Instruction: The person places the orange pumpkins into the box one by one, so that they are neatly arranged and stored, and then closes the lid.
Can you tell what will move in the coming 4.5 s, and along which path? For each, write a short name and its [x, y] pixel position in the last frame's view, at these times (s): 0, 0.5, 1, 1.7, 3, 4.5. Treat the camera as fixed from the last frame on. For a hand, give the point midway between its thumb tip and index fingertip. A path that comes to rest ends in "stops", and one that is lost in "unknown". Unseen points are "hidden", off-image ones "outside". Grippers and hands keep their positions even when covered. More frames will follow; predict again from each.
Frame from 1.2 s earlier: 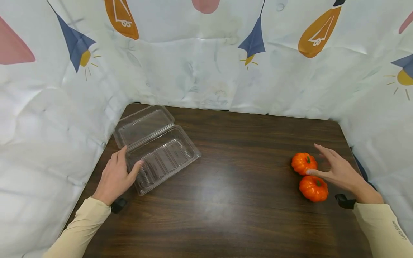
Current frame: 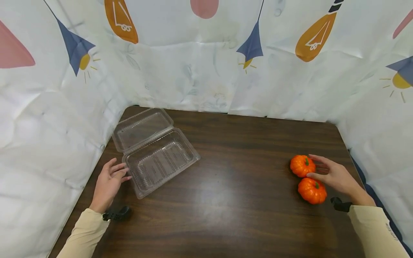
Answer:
clear plastic clamshell box: [156, 153] [156, 153] [156, 154] [157, 155] [172, 160] [192, 162]
small orange pumpkin: [302, 166] [302, 166] [301, 168] [303, 165] [298, 152] [266, 155]
left hand: [109, 164] [114, 165] [118, 166] [119, 167] [132, 168] [152, 166]
right hand: [304, 166] [302, 167] [301, 168] [304, 165] [298, 153] [266, 157]

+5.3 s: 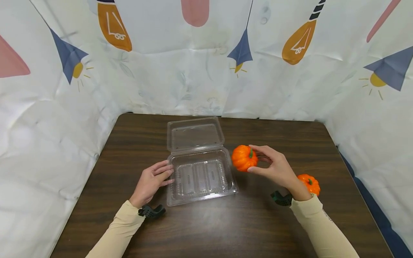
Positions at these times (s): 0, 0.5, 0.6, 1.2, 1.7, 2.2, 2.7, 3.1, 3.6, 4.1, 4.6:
clear plastic clamshell box: [199, 163] [205, 162] [206, 162] [212, 160] [215, 160] [220, 159] [222, 159] stops
small orange pumpkin: [244, 158] [236, 161] [235, 162] [226, 167] [222, 168] [219, 170] [216, 171] stops
left hand: [162, 167] [168, 166] [169, 166] [176, 164] [180, 162] [185, 161] [187, 161] stops
right hand: [244, 159] [235, 162] [234, 163] [224, 168] [218, 169] [215, 170] [212, 172] [210, 172] [209, 172] [209, 172] [216, 169]

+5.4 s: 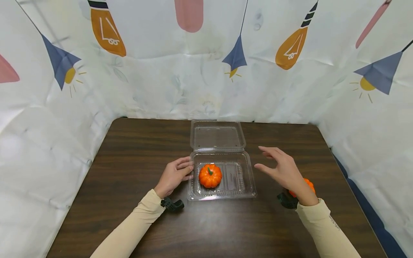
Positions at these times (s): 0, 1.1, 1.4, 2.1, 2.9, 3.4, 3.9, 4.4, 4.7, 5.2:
small orange pumpkin: [306, 188] [306, 188] [306, 188] [306, 188] [306, 188] [301, 189] [299, 187] [294, 182] [290, 178] [282, 173]
right hand: [253, 159] [291, 168] [294, 174] [299, 182] [300, 189] [299, 191] [297, 188] [292, 183] [288, 179] [280, 175]

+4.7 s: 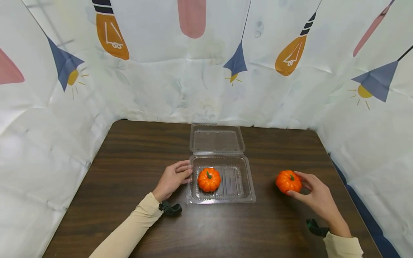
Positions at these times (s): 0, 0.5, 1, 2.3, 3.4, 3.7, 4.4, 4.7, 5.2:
small orange pumpkin: [288, 183] [281, 177] [274, 171] [247, 168] [235, 175] [233, 175] [231, 176] [230, 177] [230, 179]
right hand: [286, 184] [279, 179] [271, 173] [245, 172] [231, 178] [230, 178] [227, 178] [225, 179] [224, 180]

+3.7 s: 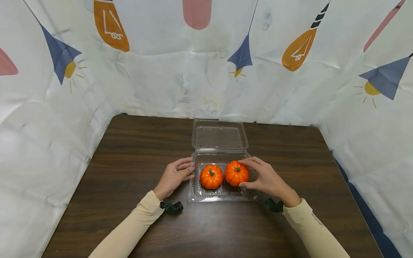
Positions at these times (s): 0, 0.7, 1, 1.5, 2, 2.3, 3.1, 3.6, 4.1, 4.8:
right hand: [233, 176] [230, 176] [228, 177] [227, 178] [226, 178] [227, 177] [232, 171] [240, 162] [245, 149] [247, 137]

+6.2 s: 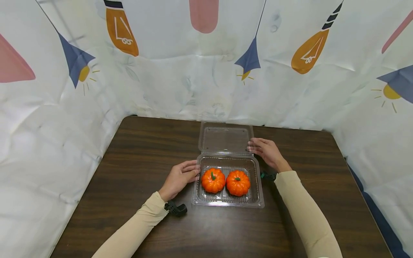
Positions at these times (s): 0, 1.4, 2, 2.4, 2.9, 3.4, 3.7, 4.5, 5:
clear plastic clamshell box: [228, 166] [229, 162] [230, 162] [231, 162] [232, 163] [232, 165] [233, 167] [233, 173] [233, 177]
right hand: [247, 140] [249, 134] [252, 133] [255, 130] [258, 129] [260, 128] [259, 130] [263, 149] [253, 149]

